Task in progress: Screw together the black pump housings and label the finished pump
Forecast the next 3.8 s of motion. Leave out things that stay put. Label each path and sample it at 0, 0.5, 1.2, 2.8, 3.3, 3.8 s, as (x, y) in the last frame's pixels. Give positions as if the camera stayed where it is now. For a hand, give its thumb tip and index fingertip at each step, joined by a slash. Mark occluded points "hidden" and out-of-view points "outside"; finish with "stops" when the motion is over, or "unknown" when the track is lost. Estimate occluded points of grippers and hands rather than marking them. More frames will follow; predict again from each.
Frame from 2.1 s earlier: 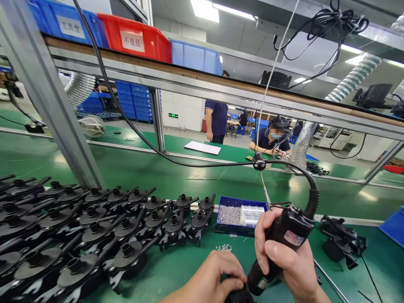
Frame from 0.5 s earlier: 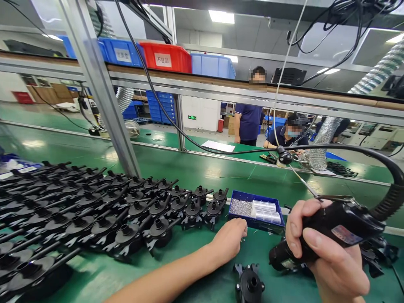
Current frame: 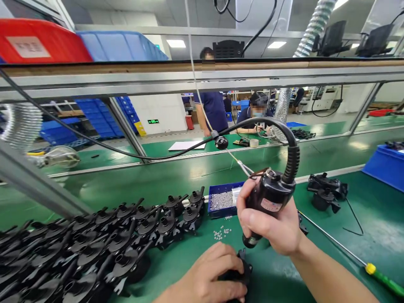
black electric screwdriver: (265, 205) (266, 204) (266, 203) (227, 229) (228, 229) (230, 225)
black pump housing: (235, 276) (236, 272) (238, 278) (209, 282) (206, 282) (209, 280)
right hand: (240, 212)/(244, 201) (240, 215)/(244, 198) (241, 214)/(246, 199) (213, 239)/(215, 222) (214, 237)/(216, 220) (215, 231)/(220, 219)

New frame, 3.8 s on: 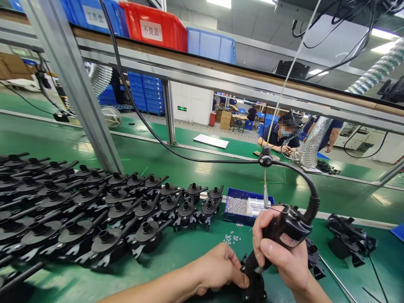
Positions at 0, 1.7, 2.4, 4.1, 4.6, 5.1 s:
black electric screwdriver: (278, 241) (266, 241) (272, 230) hidden (270, 236) (265, 239)
black pump housing: (251, 288) (248, 290) (244, 277) hidden (251, 280) (250, 280)
left hand: (256, 290)/(239, 282) (245, 264)/(240, 257) (222, 240)/(224, 246) unknown
right hand: (263, 240)/(262, 229) (248, 233)/(250, 223) (259, 215)/(262, 215) unknown

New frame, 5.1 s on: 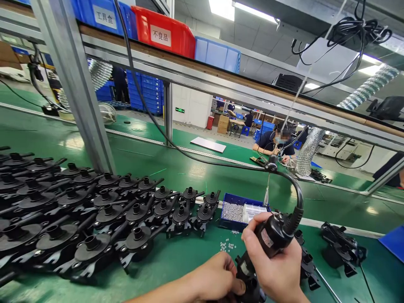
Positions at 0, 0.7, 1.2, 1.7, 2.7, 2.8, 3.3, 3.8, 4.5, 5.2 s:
black electric screwdriver: (264, 247) (266, 244) (269, 246) (267, 241) (259, 251) (260, 254) (259, 251) (291, 235) (272, 229) (274, 231)
black pump housing: (249, 291) (250, 290) (249, 291) (244, 288) (232, 278) (231, 277) (238, 282) (243, 272) (253, 269) (252, 261)
right hand: (246, 230)/(252, 224) (250, 227)/(252, 224) (252, 236)/(257, 228) (258, 237)/(257, 228) (241, 248)/(245, 244) (238, 245)/(243, 245) (243, 236)/(247, 239) (280, 221)/(283, 217) (260, 214)/(264, 207) (260, 219)/(260, 217)

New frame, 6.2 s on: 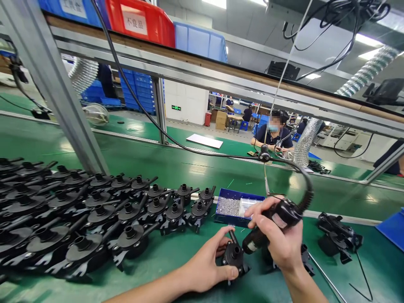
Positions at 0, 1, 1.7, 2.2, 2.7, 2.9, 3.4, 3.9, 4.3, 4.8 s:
black electric screwdriver: (271, 226) (263, 238) (277, 235) (253, 229) (254, 231) (251, 229) (251, 229) (252, 230) (257, 229) (251, 207)
black pump housing: (234, 257) (230, 253) (239, 276) (238, 275) (238, 276) (238, 276) (238, 276) (237, 277) (240, 276) (228, 254)
left hand: (240, 277)/(236, 231) (239, 268)/(233, 228) outside/(239, 250) outside/(242, 252) outside/(244, 251) outside/(243, 251) outside/(244, 248) outside/(244, 245) outside/(238, 249) (231, 273)/(224, 226)
right hand: (258, 213)/(263, 214) (244, 232)/(253, 229) (268, 216)/(274, 215) (240, 227)/(244, 220) (239, 223)/(245, 223) (237, 219)/(243, 214) (236, 219)/(245, 218) (237, 216)/(245, 216) (248, 209)/(252, 212) (237, 203)/(241, 202)

